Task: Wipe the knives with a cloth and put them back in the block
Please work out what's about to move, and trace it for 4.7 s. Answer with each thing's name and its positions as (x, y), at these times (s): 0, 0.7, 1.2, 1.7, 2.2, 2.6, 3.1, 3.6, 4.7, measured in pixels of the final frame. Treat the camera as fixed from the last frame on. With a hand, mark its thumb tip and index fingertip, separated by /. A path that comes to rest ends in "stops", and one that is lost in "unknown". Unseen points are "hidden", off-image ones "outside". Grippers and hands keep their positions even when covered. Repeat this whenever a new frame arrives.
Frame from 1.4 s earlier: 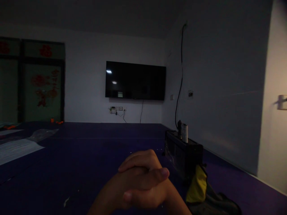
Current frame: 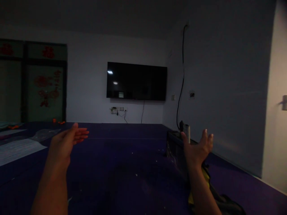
black knife block: (180, 155) (182, 156) (175, 146) (144, 149) (134, 150) (109, 145) (95, 153) (96, 152) (94, 153)
silver-handled cleaver: (187, 134) (187, 134) (181, 127) (166, 121) (156, 122) (122, 118) (107, 124) stops
yellow and gray cloth: (210, 192) (210, 192) (210, 192) (210, 192) (210, 192) (210, 192) (199, 187) (190, 182) (140, 194)
left hand: (81, 124)/(86, 130) (89, 124)/(93, 130) (96, 121)/(101, 129) (125, 133)/(123, 127) (120, 133)/(116, 126) (102, 133)/(91, 132) (92, 141)/(80, 143) (92, 141)/(75, 142) (112, 124)/(110, 126)
right hand: (182, 133)/(205, 130) (184, 142)/(204, 142) (182, 136)/(200, 130) (169, 132)/(170, 123) (156, 135)/(160, 124) (178, 140)/(181, 137) unknown

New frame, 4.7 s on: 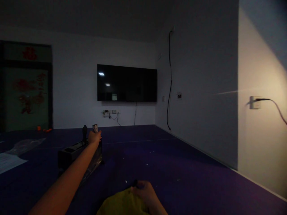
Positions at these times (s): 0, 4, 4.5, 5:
silver-handled cleaver: (96, 130) hidden hidden (120, 179)
yellow and gray cloth: (125, 204) (133, 187) (131, 193) (132, 193)
right hand: (131, 187)/(134, 188) (133, 196)/(119, 187) (122, 209)/(115, 203) (126, 210)/(117, 203)

